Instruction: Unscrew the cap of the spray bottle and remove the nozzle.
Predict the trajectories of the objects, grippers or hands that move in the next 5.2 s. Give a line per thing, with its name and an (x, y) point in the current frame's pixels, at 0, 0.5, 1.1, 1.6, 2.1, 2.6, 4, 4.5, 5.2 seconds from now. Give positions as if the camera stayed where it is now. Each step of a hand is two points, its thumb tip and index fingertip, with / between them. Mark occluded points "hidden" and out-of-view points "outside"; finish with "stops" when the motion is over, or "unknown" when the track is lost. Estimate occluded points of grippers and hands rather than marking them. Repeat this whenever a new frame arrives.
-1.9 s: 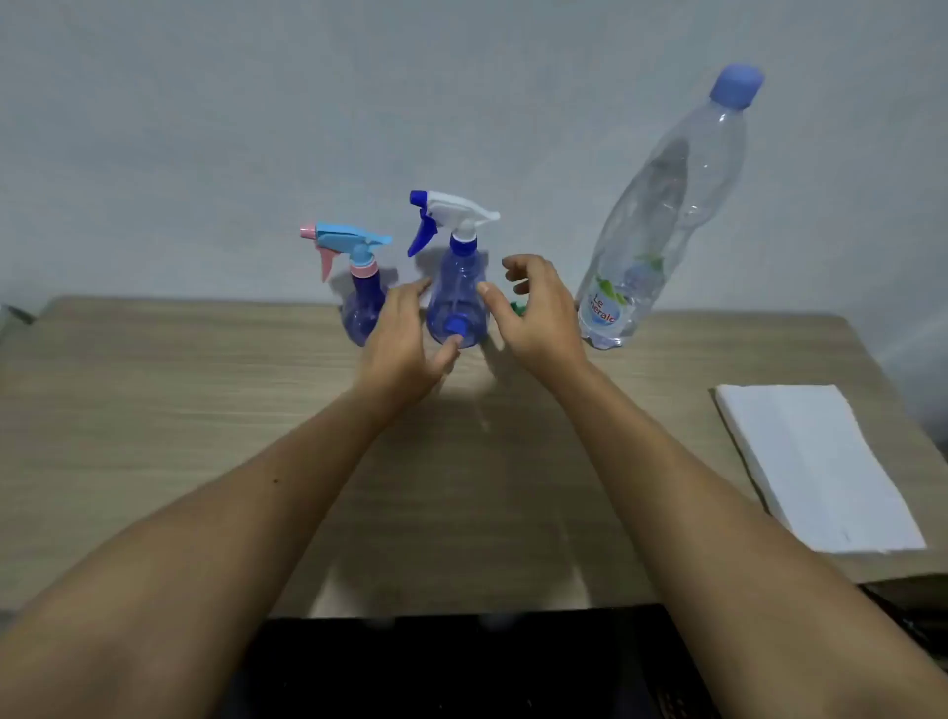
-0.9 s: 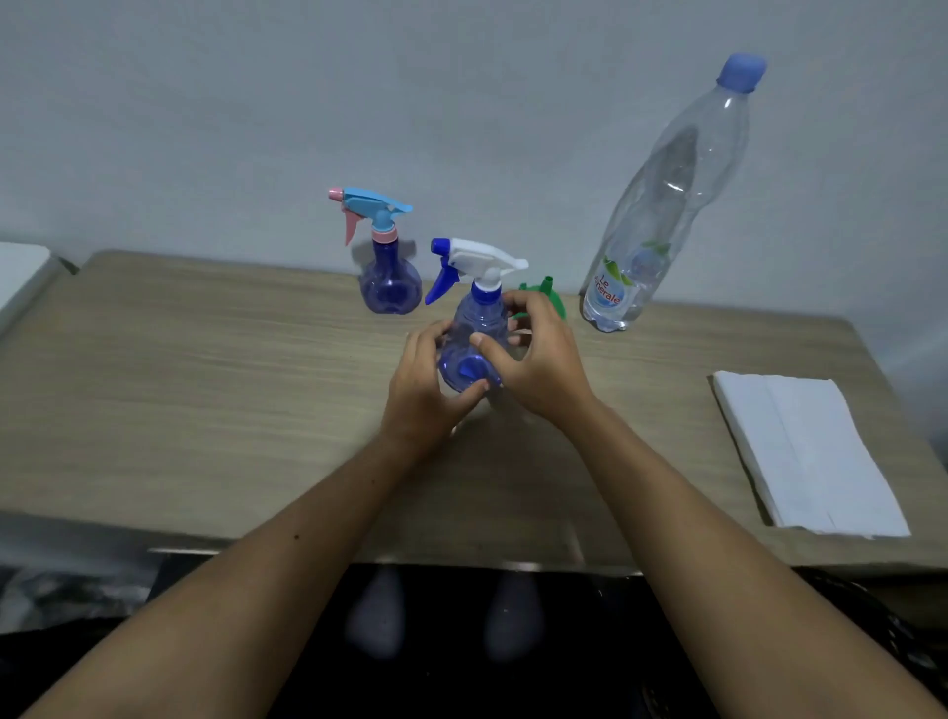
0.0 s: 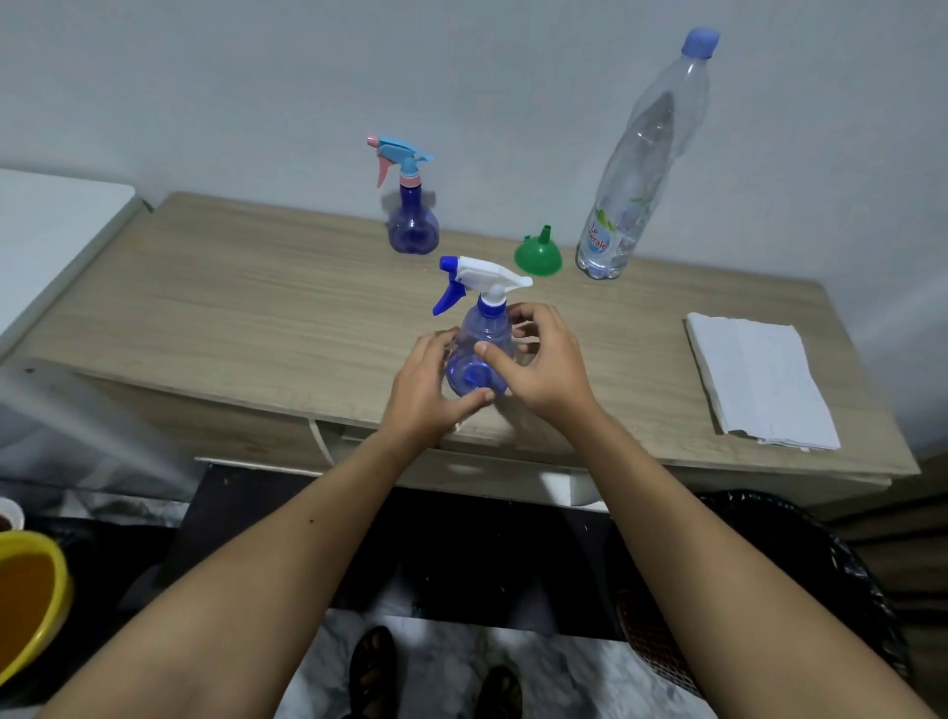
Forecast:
white and blue spray nozzle: (483, 279) (484, 279) (494, 290) (502, 289) (504, 292) (497, 291) (560, 157) (614, 207) (555, 362)
right hand: (479, 347)/(506, 316) (479, 306)/(501, 293) (498, 311)/(495, 292) (508, 318)/(500, 293) (508, 321)/(501, 291) (489, 319)/(499, 287) (550, 203)/(580, 176) (596, 245)/(633, 223) (554, 369)/(572, 378)

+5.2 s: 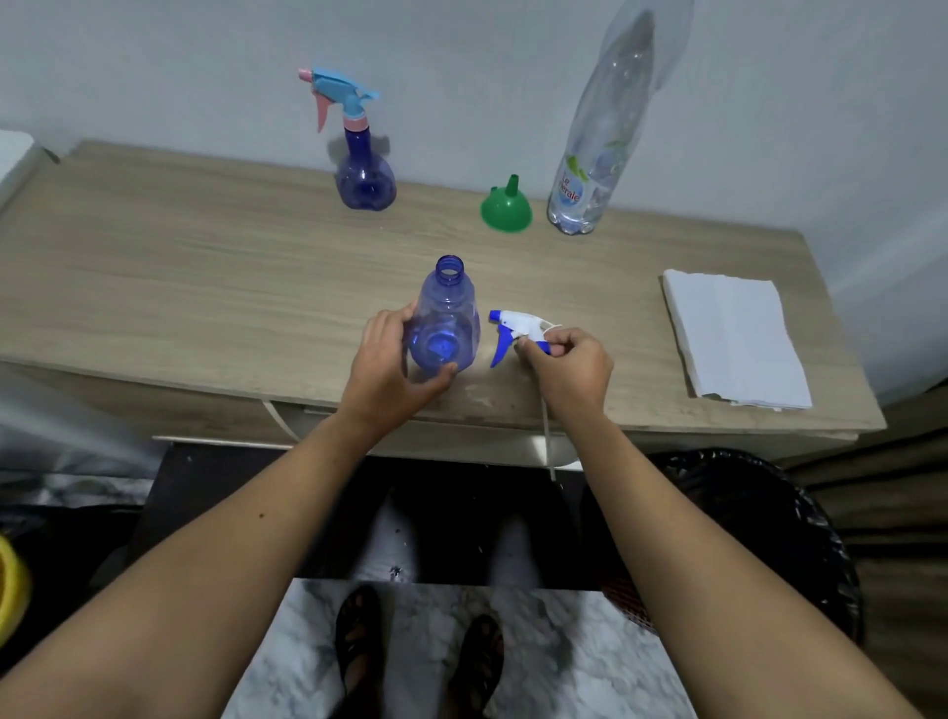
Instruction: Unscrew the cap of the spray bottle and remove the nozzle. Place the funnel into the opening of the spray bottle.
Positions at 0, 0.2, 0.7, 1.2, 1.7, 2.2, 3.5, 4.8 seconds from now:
green funnel: (507, 206) (507, 206) (507, 206) (507, 206) (507, 206) (502, 207) (518, 217) (482, 222)
right hand: (522, 337)/(541, 345) (522, 338)/(540, 344) (522, 337)/(543, 348) (524, 341)/(546, 349) (527, 303)/(548, 309) (483, 226)/(521, 201) (501, 235)/(531, 201) (442, 251)/(471, 180)

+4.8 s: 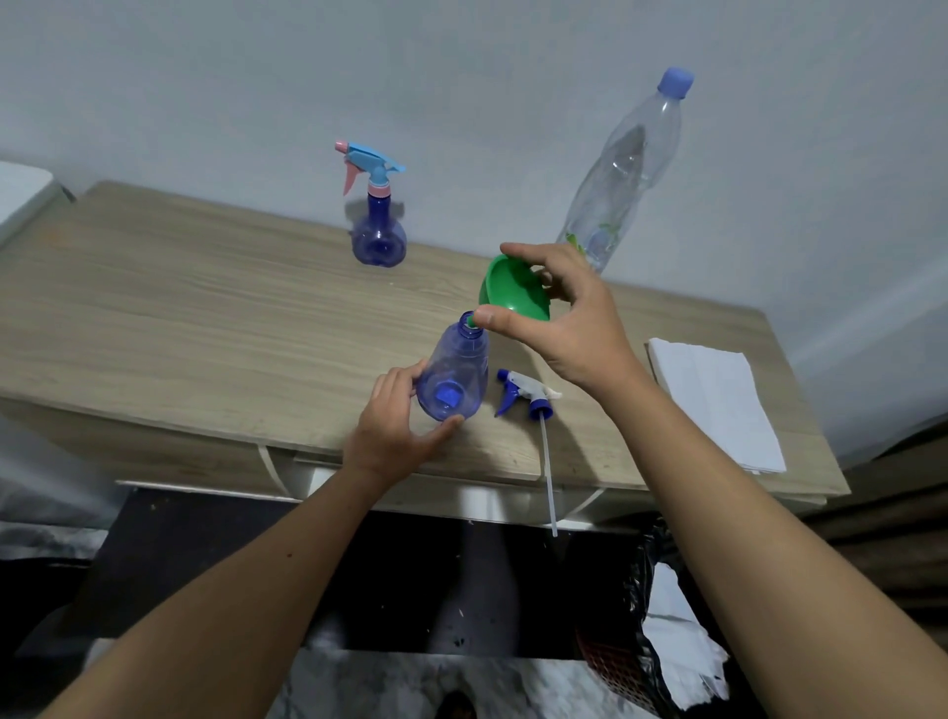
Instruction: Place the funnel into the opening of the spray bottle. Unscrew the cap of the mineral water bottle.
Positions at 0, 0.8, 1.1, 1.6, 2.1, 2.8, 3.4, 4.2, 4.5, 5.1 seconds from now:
green funnel: (512, 291) (482, 293) (482, 293) (485, 292) (480, 298) stops
large clear mineral water bottle: (622, 178) (622, 178) (622, 178) (622, 178) (622, 178) (622, 178) (635, 180) (678, 241) (716, 318) (747, 376)
light blue bottle cap: (675, 83) (675, 83) (675, 83) (675, 83) (675, 83) (675, 83) (680, 82) (741, 131) (807, 204) (854, 275)
left hand: (458, 414)/(425, 372) (458, 416)/(424, 371) (458, 417)/(424, 367) (459, 421)/(425, 369) (460, 427)/(412, 371) (592, 395)/(553, 342) (618, 272)/(558, 239) (644, 336)/(598, 302) (667, 417)/(614, 368) (668, 459)/(623, 405)
right hand: (477, 314)/(502, 253) (445, 323)/(469, 261) (445, 323)/(472, 257) (447, 322)/(474, 256) (467, 309)/(496, 243) (617, 281)/(649, 244) (603, 218)/(642, 184) (645, 259)/(686, 225) (677, 336)/(722, 303) (749, 352)/(817, 301)

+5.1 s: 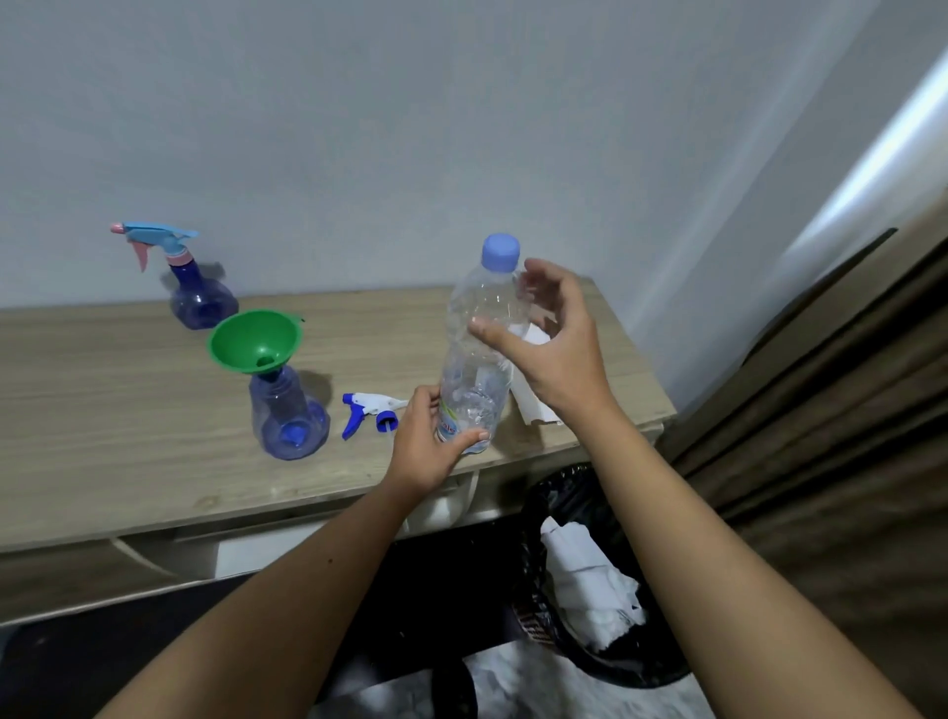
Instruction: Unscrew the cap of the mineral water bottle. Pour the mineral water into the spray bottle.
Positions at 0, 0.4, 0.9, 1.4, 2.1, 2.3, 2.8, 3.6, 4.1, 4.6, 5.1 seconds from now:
large clear mineral water bottle: (483, 348) (476, 347) (479, 349) (483, 351) (477, 348) (481, 345) (480, 340) (480, 333) (491, 336) (480, 349) (451, 345)
light blue bottle cap: (501, 252) (494, 243) (495, 249) (502, 245) (493, 242) (505, 226) (571, 316) (509, 440) stops
left hand: (488, 432)/(450, 395) (488, 430)/(449, 399) (486, 429)/(451, 400) (483, 432)/(453, 399) (482, 435)/(451, 399) (484, 434)/(453, 399) (480, 436)/(451, 398) (479, 437)/(449, 400) (490, 440)/(448, 383) (378, 454)/(336, 417) (292, 411)/(244, 371)
right hand: (475, 328)/(527, 272) (480, 251)/(504, 239) (473, 260)/(500, 239) (487, 260)/(510, 243) (479, 262)/(493, 230) (504, 246)/(508, 215) (565, 334)/(572, 301) (504, 451)/(513, 431) (513, 434)/(526, 401) (458, 377)/(517, 339) (432, 360)/(481, 336)

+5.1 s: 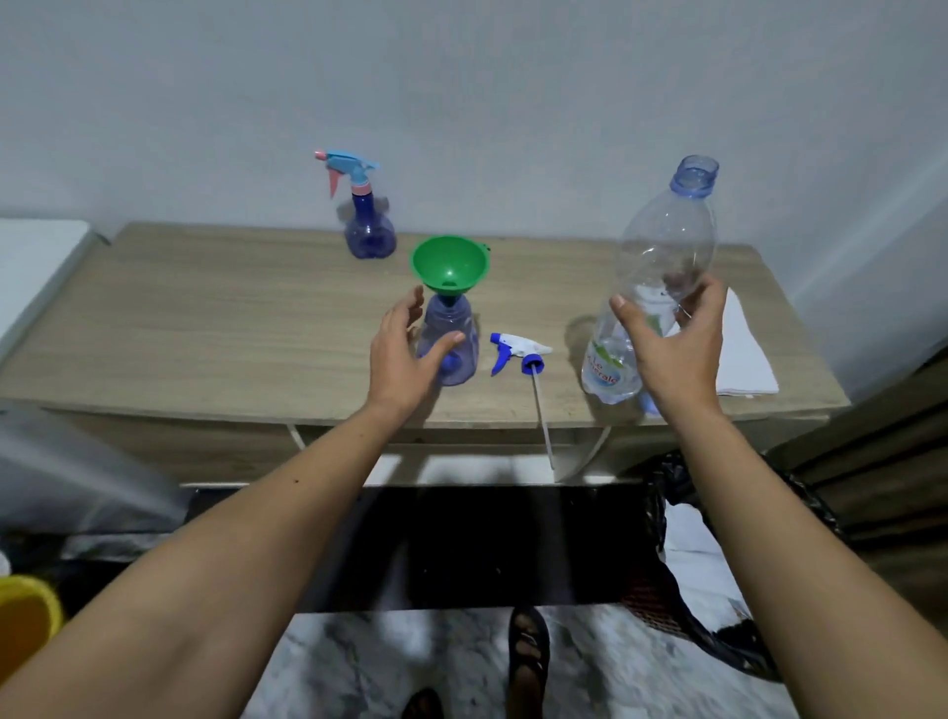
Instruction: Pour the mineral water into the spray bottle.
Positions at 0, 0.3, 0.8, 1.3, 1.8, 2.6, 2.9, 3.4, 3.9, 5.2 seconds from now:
large clear mineral water bottle: (649, 285) (642, 280) (592, 275) (581, 285) (615, 275) (637, 274) (643, 272) (646, 271) (643, 276) (630, 250)
left hand: (460, 338)/(419, 297) (459, 340)/(431, 308) stops
right hand: (615, 302)/(667, 284) (610, 293)/(662, 272) (570, 297)/(605, 242) (561, 302)/(578, 238) (577, 301)/(585, 234) (587, 291)/(588, 222) (589, 289)/(586, 220) (592, 289)/(587, 218) (588, 298)/(589, 223) (599, 269)/(658, 218)

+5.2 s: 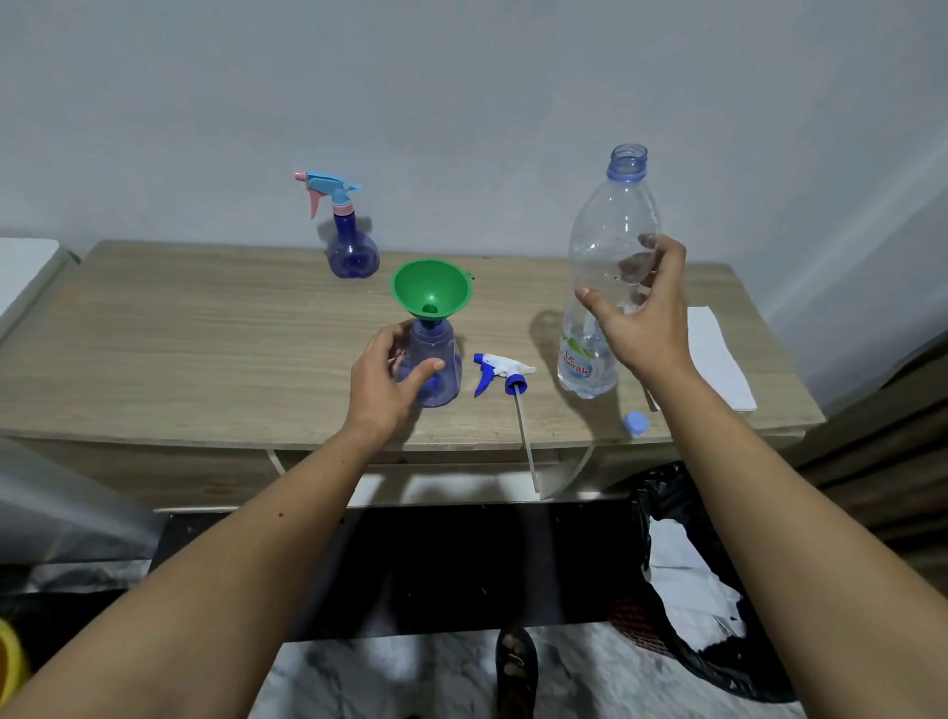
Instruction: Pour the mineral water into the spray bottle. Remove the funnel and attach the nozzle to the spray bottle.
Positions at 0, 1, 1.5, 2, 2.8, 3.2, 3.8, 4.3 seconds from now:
green funnel: (432, 289) (432, 289) (432, 289) (431, 289) (484, 283) (474, 314) (480, 310) (454, 298)
large clear mineral water bottle: (609, 276) (630, 285) (636, 273) stops
right hand: (579, 293)/(636, 244) (595, 307)/(658, 272) (532, 355)/(571, 332) (455, 318)/(451, 308) (510, 295)/(509, 288) (502, 324)/(497, 319) (505, 329)/(509, 316) (499, 375)/(523, 363)

